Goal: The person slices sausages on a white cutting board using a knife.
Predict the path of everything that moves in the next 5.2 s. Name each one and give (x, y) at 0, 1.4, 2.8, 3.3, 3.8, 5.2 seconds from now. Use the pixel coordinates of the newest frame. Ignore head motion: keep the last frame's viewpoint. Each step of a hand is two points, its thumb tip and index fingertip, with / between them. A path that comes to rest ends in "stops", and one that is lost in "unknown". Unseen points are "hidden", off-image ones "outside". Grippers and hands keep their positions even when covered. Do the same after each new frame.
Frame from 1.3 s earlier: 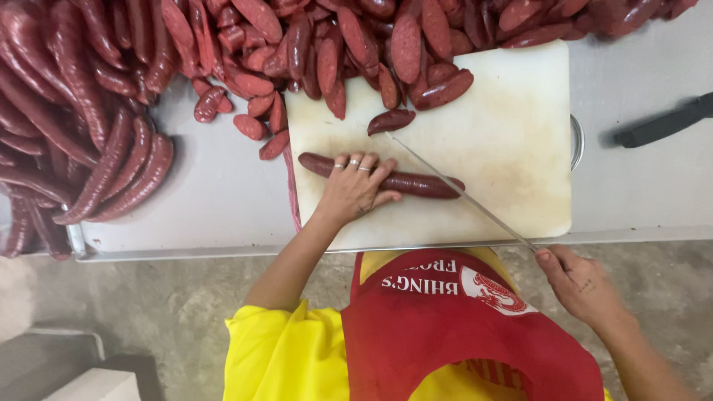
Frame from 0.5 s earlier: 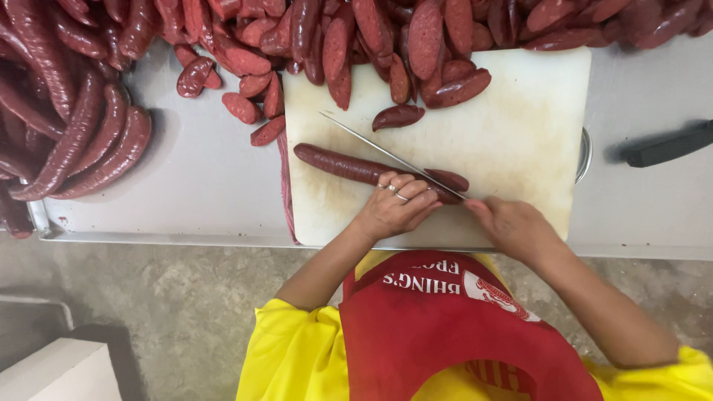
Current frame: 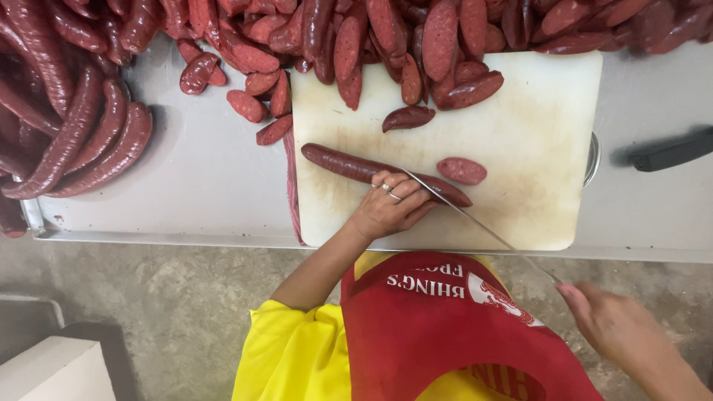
large kitchen knife: (496, 236) (452, 210) (439, 218) (381, 176) (467, 244) (454, 223)
dark red sausage: (385, 176) (391, 173) (392, 167) (399, 170) (413, 167) (406, 167)
left hand: (433, 202)/(429, 194) (400, 192)/(396, 185) (356, 179)/(349, 172) (339, 176)/(321, 161) (378, 196)/(372, 189) (426, 175)/(368, 144)
right hand: (559, 289)/(571, 292) (514, 263)/(526, 259) (501, 279)/(511, 269) (435, 214)/(446, 225) (543, 316)/(539, 290) (493, 237)/(490, 276)

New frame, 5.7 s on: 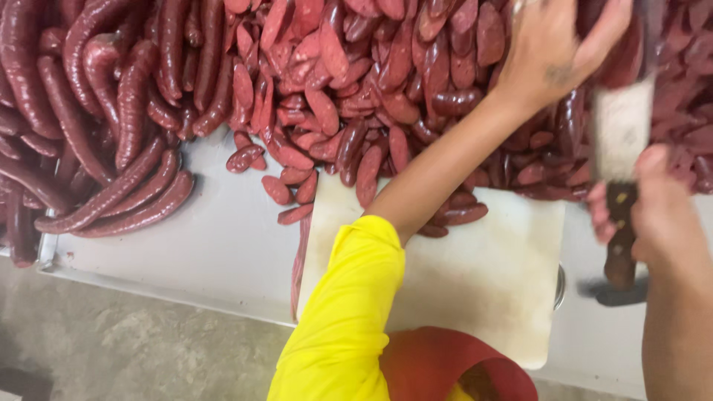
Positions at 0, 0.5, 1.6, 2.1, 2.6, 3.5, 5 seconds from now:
large kitchen knife: (624, 117) (666, 190) (457, 228) (552, 262) (519, 268) (463, 315) (421, 286)
dark red sausage: (147, 215) (147, 215) (199, 251) (425, 320) (439, 326) (429, 295) (406, 300)
right hand: (651, 158)/(597, 201) (690, 242)/(626, 263) (473, 315)/(448, 323) (552, 348)/(514, 351) (552, 351)/(528, 357) (522, 373)/(528, 378) (472, 342)/(481, 345)

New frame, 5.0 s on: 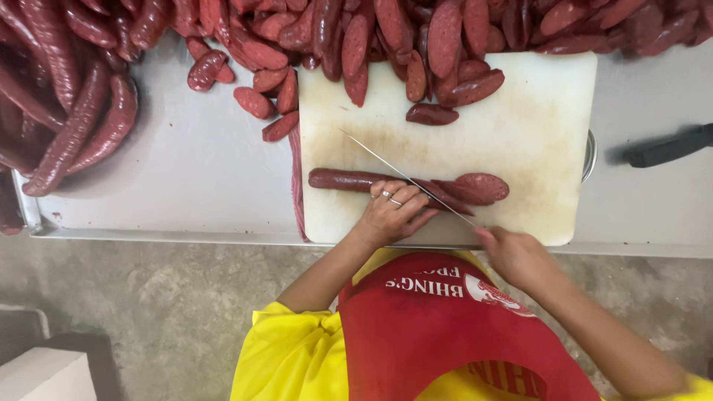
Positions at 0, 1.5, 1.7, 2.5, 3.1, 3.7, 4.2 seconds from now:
large kitchen knife: (423, 190) (391, 177) (362, 163) (346, 162) (375, 183) (427, 216) (320, 157)
dark red sausage: (407, 188) (409, 184) (409, 178) (410, 168) (407, 169) (412, 164) (413, 166)
left hand: (434, 210)/(426, 201) (395, 197)/(386, 191) (390, 199)/(383, 192) (369, 197)/(363, 189) (357, 192)/(350, 183) (348, 188)/(337, 179) (348, 187)/(338, 181)
right hand: (482, 235)/(491, 238) (448, 216)/(463, 228) (426, 203)/(445, 217) (408, 198)/(427, 205) (430, 222)/(447, 230) (492, 267)/(504, 268) (377, 195)/(400, 203)

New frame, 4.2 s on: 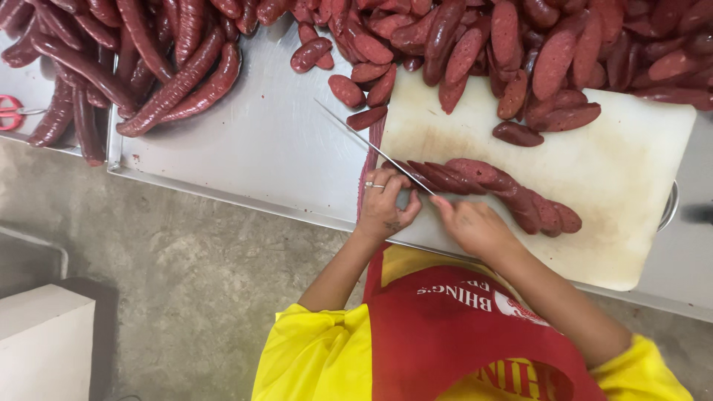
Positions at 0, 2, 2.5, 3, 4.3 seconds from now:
large kitchen knife: (388, 158) outside outside (649, 175) (664, 164)
right hand: (439, 206)/(456, 218) outside (703, 279)/(622, 278) (602, 270)/(539, 276) (631, 262)/(576, 277)

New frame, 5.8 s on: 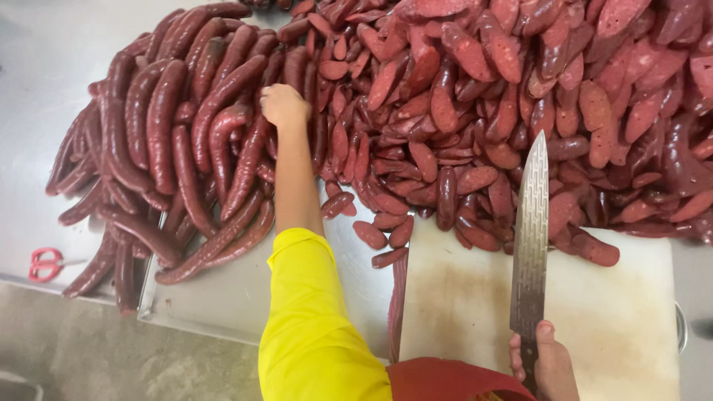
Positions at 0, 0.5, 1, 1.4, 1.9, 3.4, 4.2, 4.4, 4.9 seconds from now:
large kitchen knife: (530, 254) (576, 241) (703, 286) outside (583, 311) (533, 306) (549, 319) (580, 352) (552, 325)
dark red sausage: (290, 95) (376, 180) (538, 346) (552, 338) (520, 292) (507, 291) stops
left hand: (296, 100)/(274, 91) (396, 194)/(377, 167) (560, 372)/(549, 339) (580, 358)/(563, 329) (551, 313)/(544, 286) (550, 323)/(550, 315) (530, 312)/(529, 305) (532, 314)/(529, 302) (527, 312)/(524, 302)
right hand: (549, 322)/(515, 345) (600, 317)/(559, 335) outside/(685, 396) outside (641, 377)/(622, 398) (597, 355)/(591, 358) (620, 368)/(621, 381) outside (610, 385)/(624, 396)

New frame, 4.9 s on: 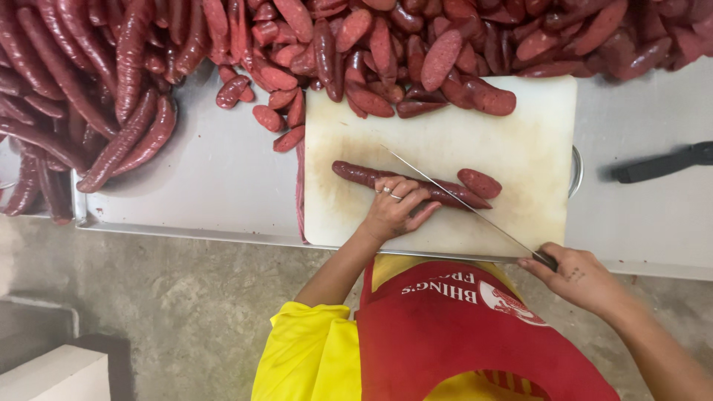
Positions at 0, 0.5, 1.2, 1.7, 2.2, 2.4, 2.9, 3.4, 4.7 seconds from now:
large kitchen knife: (474, 212) (511, 249) (479, 221) (431, 190) (483, 233) (470, 228) (439, 200) (384, 173) (362, 161)
dark red sausage: (412, 186) (412, 189) (416, 186) (417, 182) (415, 179) (416, 178) (413, 175) (408, 173) (416, 170)
left hand: (435, 205)/(427, 196) (435, 208)/(431, 201) (416, 202)/(407, 189) (419, 198)/(407, 187) (398, 193)/(388, 183) (397, 192)/(390, 180) (376, 186)/(370, 174) (374, 183)/(369, 176) (366, 183)/(363, 175)
right hand: (519, 261)/(539, 267) (590, 312)/(615, 319) (543, 264)/(550, 275) (491, 237)/(508, 243) (549, 293)/(543, 270) (533, 285)/(556, 287) (505, 257)/(496, 236) (435, 209)/(457, 225) (416, 197)/(436, 206)

